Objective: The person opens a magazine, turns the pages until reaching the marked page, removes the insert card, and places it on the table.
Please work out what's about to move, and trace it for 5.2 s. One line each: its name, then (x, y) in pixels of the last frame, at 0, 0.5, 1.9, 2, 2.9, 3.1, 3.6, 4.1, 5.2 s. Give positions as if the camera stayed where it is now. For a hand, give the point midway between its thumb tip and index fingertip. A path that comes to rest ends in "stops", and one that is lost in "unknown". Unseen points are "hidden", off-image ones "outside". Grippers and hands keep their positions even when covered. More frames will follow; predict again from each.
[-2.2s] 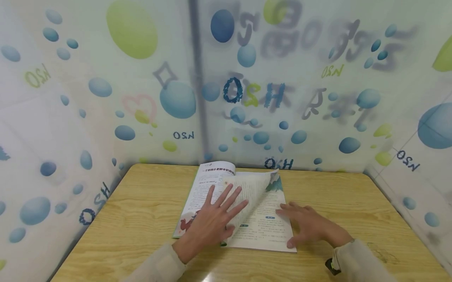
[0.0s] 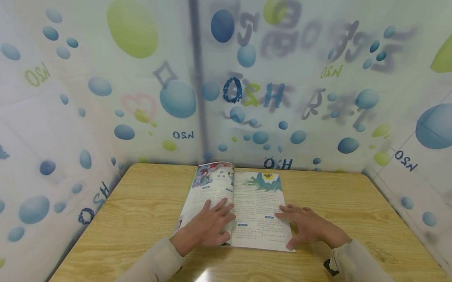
left hand: (227, 224) (229, 224) (237, 226) (239, 228) (238, 231) (237, 227) (244, 218) (239, 220) (234, 225)

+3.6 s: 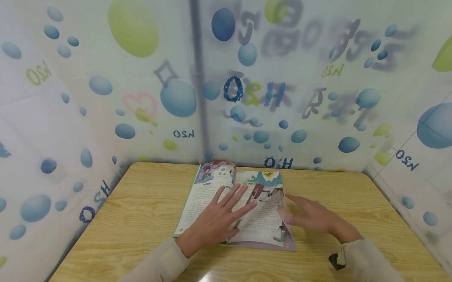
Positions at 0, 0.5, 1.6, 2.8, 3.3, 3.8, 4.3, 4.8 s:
left hand: (244, 217) (240, 219) (234, 224) (234, 225) (238, 231) (236, 226) (237, 216) (242, 220)
right hand: (282, 206) (279, 229) (279, 230) (277, 225) (275, 217) (279, 207) (285, 199) (278, 228)

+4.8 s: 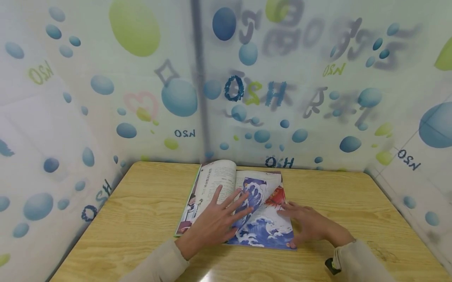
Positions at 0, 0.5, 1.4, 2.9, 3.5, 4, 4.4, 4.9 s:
left hand: (242, 220) (239, 218) (232, 216) (231, 217) (242, 225) (242, 220) (244, 217) (243, 221)

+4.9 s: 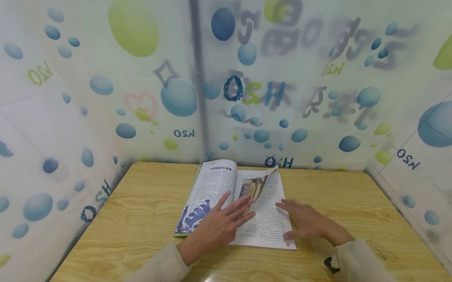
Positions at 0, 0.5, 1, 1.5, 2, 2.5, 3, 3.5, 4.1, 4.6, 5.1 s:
left hand: (242, 221) (235, 219) (231, 220) (230, 220) (229, 220) (233, 225) (232, 225) (237, 217) (243, 225) (235, 219) (231, 218)
right hand: (276, 219) (278, 227) (278, 228) (277, 228) (277, 227) (274, 219) (275, 208) (281, 197) (275, 222) (276, 228) (276, 229)

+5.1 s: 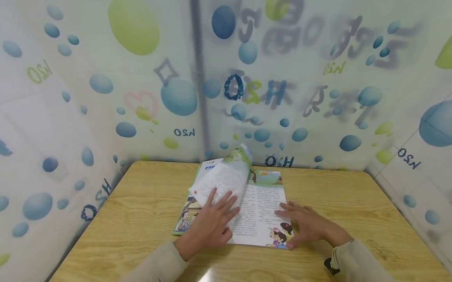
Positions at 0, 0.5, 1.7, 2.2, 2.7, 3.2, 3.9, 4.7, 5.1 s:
left hand: (231, 217) (229, 220) (229, 221) (234, 221) (240, 226) (239, 218) (242, 219) (232, 219) (229, 220)
right hand: (277, 228) (277, 228) (276, 227) (275, 222) (274, 212) (276, 201) (275, 218) (276, 229) (277, 229)

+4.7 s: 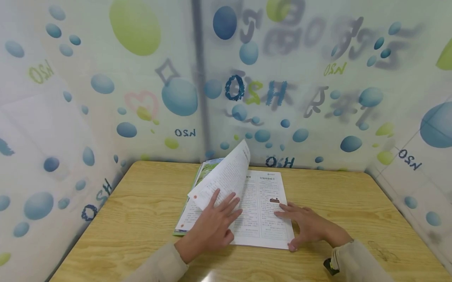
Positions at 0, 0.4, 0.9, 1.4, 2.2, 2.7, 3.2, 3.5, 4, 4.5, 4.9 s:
left hand: (233, 219) (230, 221) (230, 221) (230, 220) (239, 227) (237, 217) (242, 218) (241, 218) (236, 218) (232, 219) (229, 222)
right hand: (277, 230) (277, 230) (277, 230) (276, 227) (271, 211) (275, 200) (279, 200) (275, 217) (275, 224) unknown

